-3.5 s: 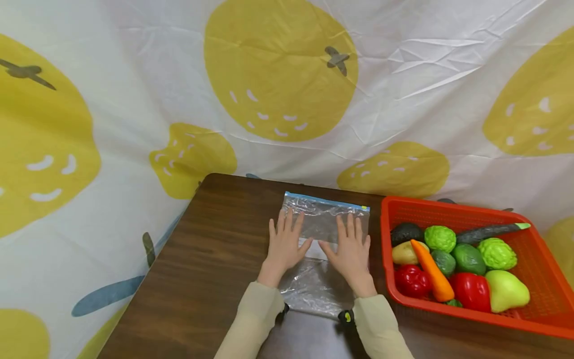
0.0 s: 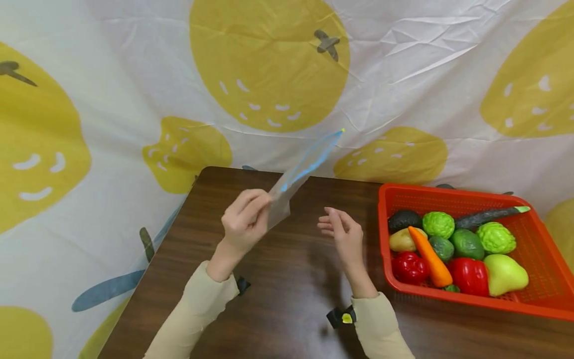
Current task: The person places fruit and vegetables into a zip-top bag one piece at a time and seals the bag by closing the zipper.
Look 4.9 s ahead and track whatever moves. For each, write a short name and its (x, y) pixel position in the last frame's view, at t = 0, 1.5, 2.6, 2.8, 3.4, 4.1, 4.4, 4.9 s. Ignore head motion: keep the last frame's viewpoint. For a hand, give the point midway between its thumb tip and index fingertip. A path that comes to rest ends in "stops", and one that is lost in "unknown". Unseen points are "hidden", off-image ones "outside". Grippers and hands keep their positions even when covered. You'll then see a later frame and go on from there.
clear zip-top bag with blue zipper: (299, 177) (287, 268) (296, 234) (297, 236) (299, 233) (295, 230) stops
left hand: (267, 197) (324, 288) (282, 217) (292, 223) (293, 221) (289, 218) stops
right hand: (320, 207) (326, 277) (327, 258) (326, 255) (405, 245) (453, 263) stops

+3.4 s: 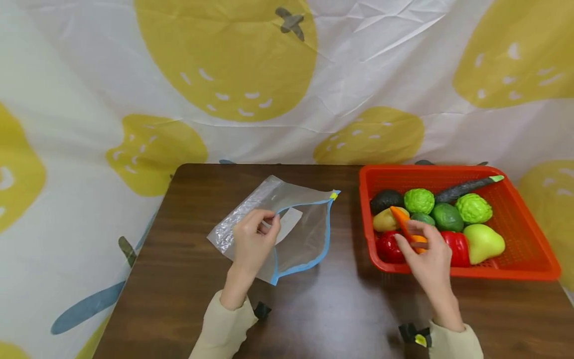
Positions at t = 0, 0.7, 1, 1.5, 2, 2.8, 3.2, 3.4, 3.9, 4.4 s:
red bell pepper: (457, 248) (449, 247) (448, 246) (446, 246) (448, 247) (449, 246) (431, 222) (397, 217) (302, 232) (294, 229)
right hand: (388, 228) (436, 240) (433, 243) (433, 242) (432, 239) (435, 240) (417, 225) (392, 224) (304, 236) (281, 226)

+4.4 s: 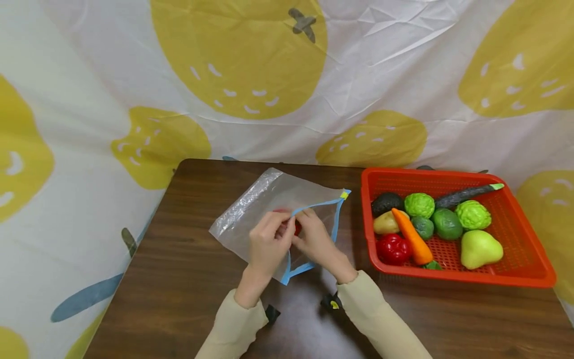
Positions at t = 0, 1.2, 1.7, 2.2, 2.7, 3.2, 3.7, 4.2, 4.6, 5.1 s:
red bell pepper: (297, 227) hidden hidden (252, 205) stops
red bell pepper: (393, 249) (393, 249) (393, 249) (393, 249) (393, 249) (393, 249) (394, 248) (391, 246) (396, 245) (404, 234)
left hand: (287, 215) (300, 230) (297, 223) (291, 209) stops

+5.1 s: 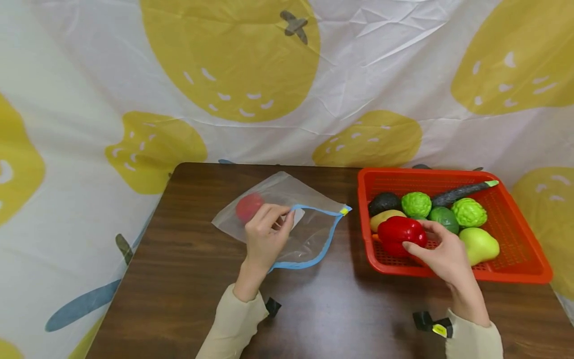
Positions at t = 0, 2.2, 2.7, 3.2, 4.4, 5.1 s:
red bell pepper: (401, 235) hidden (283, 205) stops
left hand: (288, 210) (302, 227) (300, 223) (295, 214) unknown

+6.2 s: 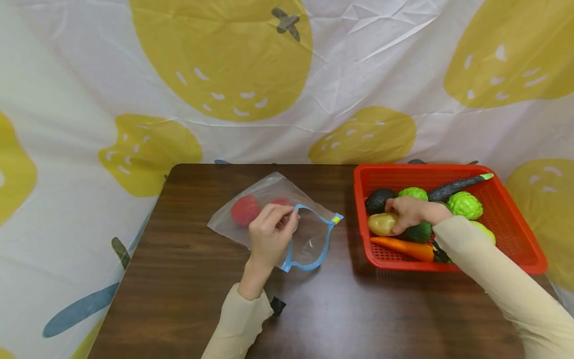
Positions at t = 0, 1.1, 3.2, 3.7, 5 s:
yellow potato: (384, 224) (359, 231) (242, 236) stops
right hand: (378, 221) (354, 229) (275, 234) (324, 228) (396, 195)

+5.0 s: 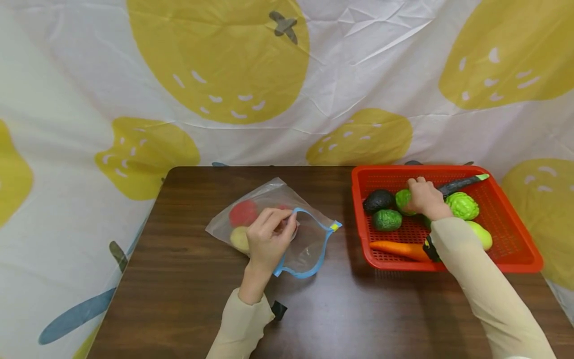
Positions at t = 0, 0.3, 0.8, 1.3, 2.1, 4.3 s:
bumpy light green artichoke: (407, 200) (406, 201) (408, 198) (409, 185) (344, 227) (258, 208)
right hand: (393, 196) (394, 198) (396, 197) (397, 185) (339, 226) (277, 221)

